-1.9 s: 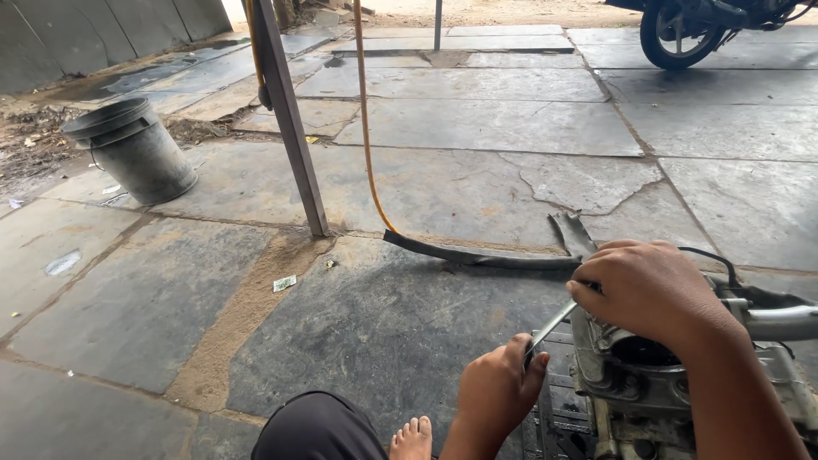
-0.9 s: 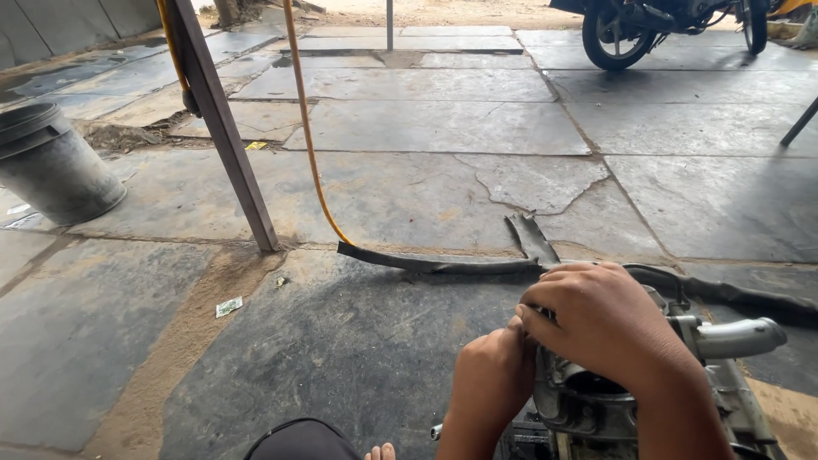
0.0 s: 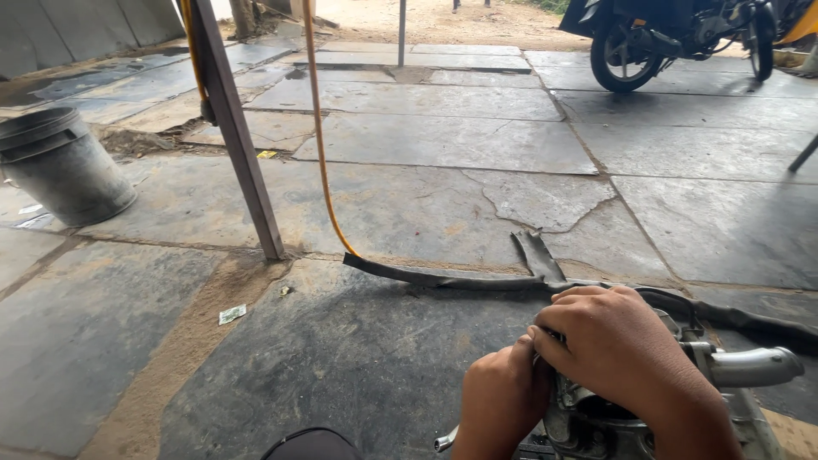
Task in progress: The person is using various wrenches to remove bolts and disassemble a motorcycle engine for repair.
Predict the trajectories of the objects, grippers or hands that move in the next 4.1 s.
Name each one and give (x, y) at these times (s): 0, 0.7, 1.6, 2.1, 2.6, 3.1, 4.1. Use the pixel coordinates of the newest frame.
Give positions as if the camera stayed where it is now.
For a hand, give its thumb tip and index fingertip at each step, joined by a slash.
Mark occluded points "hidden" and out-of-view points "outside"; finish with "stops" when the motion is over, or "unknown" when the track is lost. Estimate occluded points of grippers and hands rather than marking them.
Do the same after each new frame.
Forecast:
silver double-ended ring wrench: (447, 440) (452, 435) (449, 437) (444, 439) (454, 443) (463, 446) hidden
left hand: (544, 352)/(534, 336) (545, 353)/(533, 338) (543, 358)/(544, 347) (543, 358)/(543, 352) (543, 355)/(546, 349) (542, 351)/(544, 344) (545, 352)/(548, 352)
right hand: (535, 341)/(548, 345) (532, 337)/(542, 337) (529, 336)/(541, 331) (531, 335)/(546, 330) (530, 332)/(553, 338) (524, 329)/(550, 337) (522, 331)/(548, 337)

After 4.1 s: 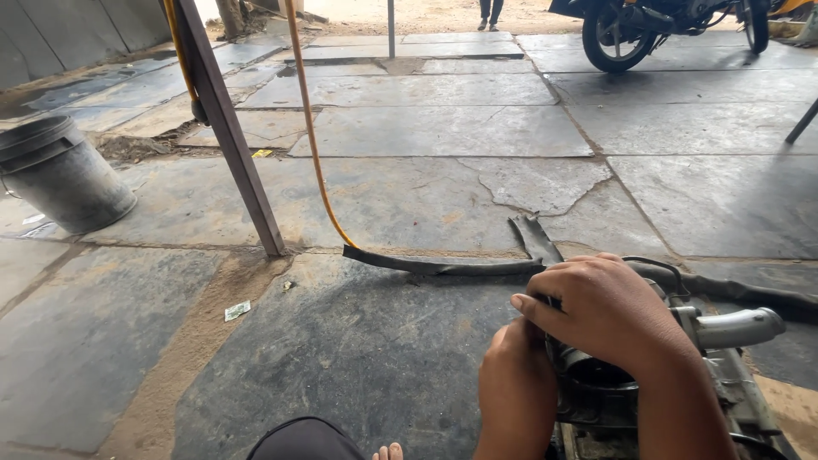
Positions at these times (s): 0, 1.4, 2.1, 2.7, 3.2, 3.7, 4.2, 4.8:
silver double-ended ring wrench: hidden hidden hidden hidden (462, 414) (438, 385) (444, 401) (449, 399)
left hand: (536, 327)/(540, 327) (535, 311)/(540, 324) (537, 336)/(536, 317) (540, 333)/(536, 325) (533, 319)/(532, 316) (531, 320)/(528, 309) (523, 330)/(522, 311) (525, 339)/(527, 307)
right hand: (511, 306)/(538, 312) (511, 309)/(517, 285) (507, 305)/(519, 291) (508, 303)/(521, 292) (508, 304)/(520, 288) (508, 301)/(524, 290) (508, 298)/(525, 292) (505, 300)/(516, 289)

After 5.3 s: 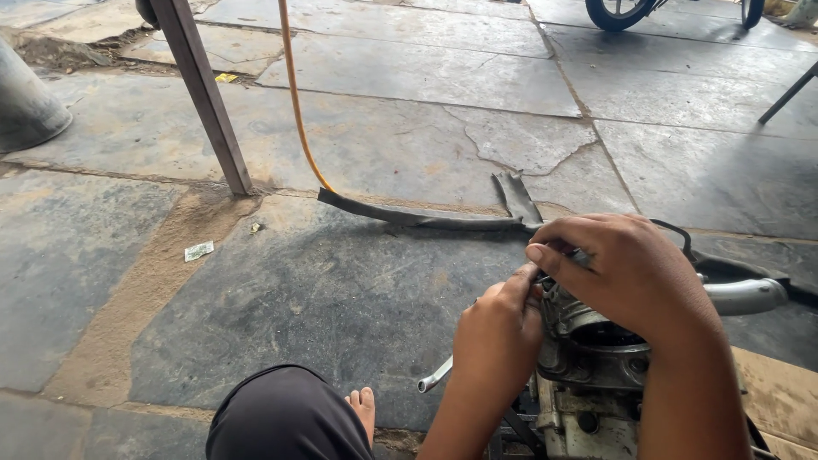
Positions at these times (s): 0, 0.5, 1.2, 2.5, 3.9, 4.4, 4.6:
silver double-ended ring wrench: (441, 372) (446, 361) (487, 315) (510, 301) (501, 288) (501, 300) (471, 277)
left hand: (534, 295)/(529, 265) (588, 315)/(512, 269) (595, 332)/(519, 261) (575, 331)/(519, 267) (521, 267)/(511, 278) (523, 291)/(507, 296) (483, 282)/(473, 283)
right hand: (525, 255)/(536, 245) (524, 246)/(540, 243) (537, 235)/(552, 222) (535, 238)/(551, 226) (533, 217)/(543, 206) (536, 228)/(547, 219) (601, 273)/(605, 261)

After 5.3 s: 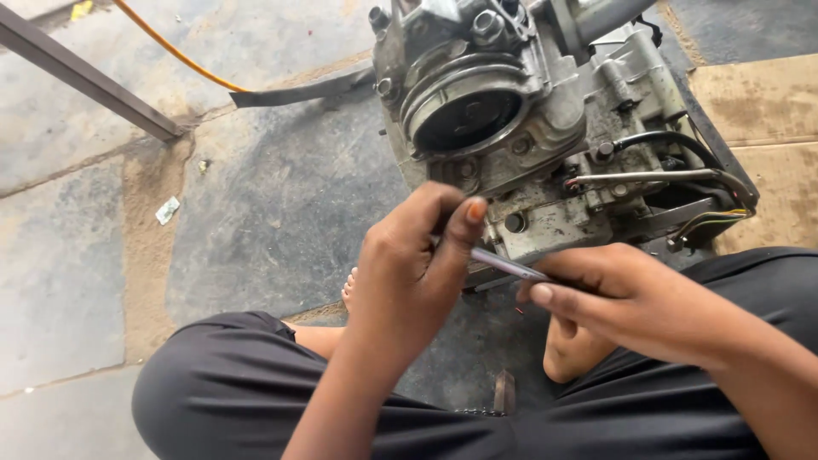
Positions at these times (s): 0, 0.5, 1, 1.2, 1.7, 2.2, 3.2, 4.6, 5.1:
silver double-ended ring wrench: (501, 263) (587, 206) (633, 176) (645, 176) (679, 11) outside (663, 60) (634, 75) (651, 62)
left hand: (486, 208)/(473, 217) (452, 199)/(416, 155) (510, 129)/(461, 54) (503, 136)/(456, 62) (477, 149)/(444, 91) (471, 149)/(445, 95) (458, 151)/(437, 97) outside (532, 16)/(516, 28)
right hand: (538, 296)/(527, 301) (595, 227)/(596, 198) (643, 189)/(647, 170) (646, 183)/(657, 173) outside/(701, 13) outside (641, 152)/(705, 42) (583, 92)/(669, 116) (586, 101)/(687, 85)

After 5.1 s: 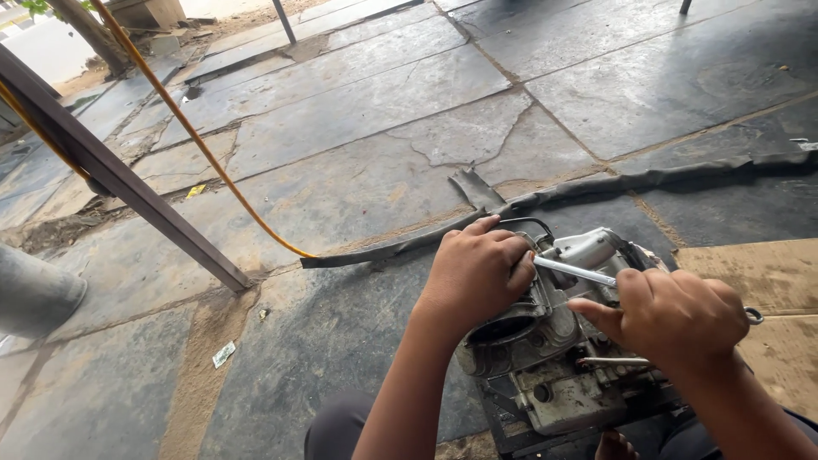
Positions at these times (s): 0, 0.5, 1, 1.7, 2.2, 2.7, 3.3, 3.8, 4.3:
silver double-ended ring wrench: (616, 284) (610, 264) (636, 253) (627, 280) (630, 291) (640, 324) (633, 316) (658, 338) (662, 351)
left hand: (531, 259)/(522, 257) (533, 261)/(526, 260) (507, 252)/(522, 224) (518, 256)/(524, 253) (516, 259)/(523, 256) (515, 257)/(523, 255) (563, 301)/(552, 232) (584, 323)/(590, 285) (604, 323)/(588, 290)
right hand: (575, 306)/(645, 299) (599, 277)/(625, 268) (636, 260)/(686, 280) (596, 282)/(651, 305) (617, 301)/(659, 307) (662, 322)/(615, 279) (681, 304)/(623, 277) outside/(752, 252) outside/(762, 333)

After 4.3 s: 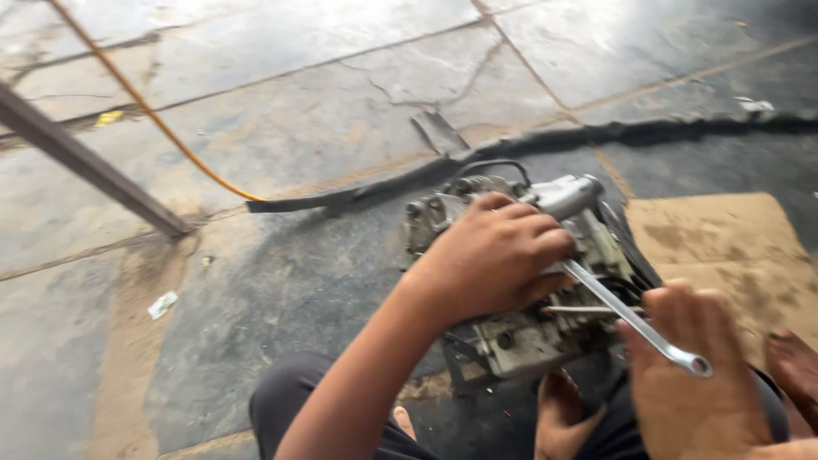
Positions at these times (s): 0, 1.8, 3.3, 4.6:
silver double-ended ring wrench: (624, 310) (611, 326) (567, 250) (587, 215)
grey motorcycle engine: (524, 275) (524, 275) (531, 304) (524, 237)
left hand: (571, 283)/(557, 250) (568, 294)/(560, 272) (459, 187)/(452, 171) (474, 232)/(499, 196)
right hand: outside/(709, 294) (716, 243)/(721, 219) (578, 248)/(568, 272) (589, 217)/(601, 232)

